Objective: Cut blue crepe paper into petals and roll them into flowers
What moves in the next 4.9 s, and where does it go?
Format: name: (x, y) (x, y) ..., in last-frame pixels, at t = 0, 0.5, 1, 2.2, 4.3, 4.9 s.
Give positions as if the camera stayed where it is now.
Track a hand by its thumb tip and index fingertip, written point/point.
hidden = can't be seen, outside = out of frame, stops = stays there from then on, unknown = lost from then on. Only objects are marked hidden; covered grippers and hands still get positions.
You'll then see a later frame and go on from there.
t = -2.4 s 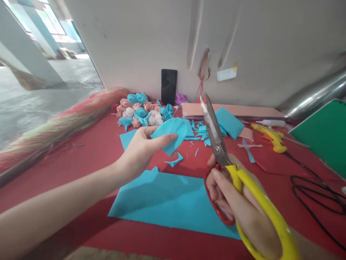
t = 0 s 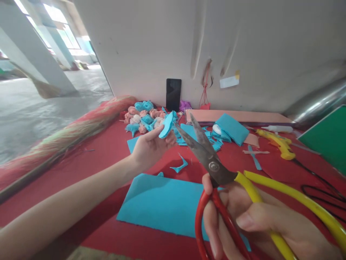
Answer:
scissors with red and yellow handles: (220, 173) (220, 172) (221, 172) (241, 152) (212, 183) (220, 162)
folded blue crepe paper petal stack: (168, 125) (164, 123) (168, 127) (201, 156) (182, 139) (187, 159)
left hand: (164, 126)/(164, 134) (162, 125)/(160, 133) (163, 125)/(167, 139) (198, 158)/(193, 182) (180, 144)/(180, 163) (186, 161)/(185, 171)

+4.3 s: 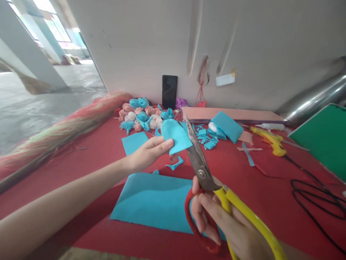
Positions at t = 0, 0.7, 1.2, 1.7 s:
scissors with red and yellow handles: (206, 180) (214, 158) (209, 160) (243, 145)
folded blue crepe paper petal stack: (176, 136) (182, 157) (188, 195) (199, 175)
left hand: (175, 142)/(174, 160) (180, 159)/(179, 169) (188, 182)/(190, 184) (198, 169)/(195, 196)
right hand: (196, 190)/(192, 200) (208, 165)/(208, 196) (197, 184)/(201, 177) (212, 169)/(222, 156)

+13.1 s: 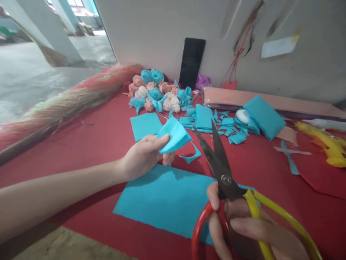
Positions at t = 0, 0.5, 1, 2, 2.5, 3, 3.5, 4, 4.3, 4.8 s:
scissors with red and yellow handles: (229, 187) (271, 169) (282, 175) (341, 188) (345, 166) (240, 190) (229, 189) stops
folded blue crepe paper petal stack: (174, 136) (209, 201) (217, 218) outside (217, 203) (178, 132) (172, 129) stops
left hand: (173, 139)/(165, 162) (201, 210)/(184, 218) (198, 223)/(186, 216) (223, 243)/outside (214, 202)/(168, 253) (175, 135)/(157, 159) (170, 132)/(151, 152) stops
right hand: (229, 215)/(216, 211) (224, 205)/(225, 179) (230, 211)/(237, 187) (248, 237)/(266, 205) (271, 183)/(275, 172) (237, 219)/(227, 219) (228, 210)/(218, 215) (230, 215)/(218, 220) (226, 214)/(217, 218) (224, 209)/(218, 220)

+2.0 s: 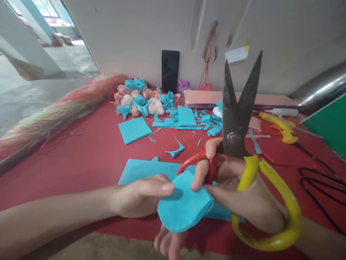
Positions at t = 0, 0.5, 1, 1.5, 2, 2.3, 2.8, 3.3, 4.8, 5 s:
scissors with red and yellow handles: (235, 146) (235, 134) (198, 163) (192, 165) (193, 166) stops
folded blue crepe paper petal stack: (184, 202) (175, 169) (154, 129) (150, 128) (150, 128) (150, 128) (149, 128) (150, 128) (151, 131) (151, 132)
left hand: (174, 187)/(166, 211) (171, 167)/(144, 203) (152, 132)/(138, 151) (149, 131)/(134, 148) (148, 131)/(135, 148) (148, 131)/(135, 148) (148, 131)/(134, 148) (149, 132)/(135, 148) (151, 133)/(143, 153) (152, 134)/(144, 154)
right hand: (195, 186)/(203, 165) (208, 153)/(207, 144) (195, 181)/(189, 184) (187, 176)/(187, 184) (192, 181)/(187, 189) (191, 183)/(186, 186) (190, 180)/(189, 190) (194, 183)/(190, 191) stops

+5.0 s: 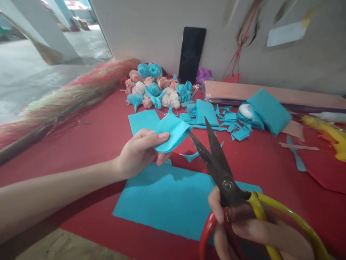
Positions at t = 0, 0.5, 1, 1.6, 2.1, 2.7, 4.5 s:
scissors with red and yellow handles: (230, 192) (228, 192) (229, 190) (228, 199) (228, 201) (225, 203) (226, 196)
folded blue crepe paper petal stack: (171, 132) (171, 131) (171, 131) (172, 134) (171, 132) (168, 130) (179, 143)
left hand: (172, 136)/(160, 163) (170, 134)/(161, 162) (172, 134)/(159, 160) (171, 136)/(160, 165) (172, 136)/(162, 164) (169, 135)/(158, 160) (179, 153)/(163, 177)
right hand: (230, 215)/(222, 222) (230, 221)/(224, 228) (230, 216)/(223, 221) (231, 226)/(219, 233) (232, 227)/(220, 234) (233, 230)/(217, 235) outside/(219, 230)

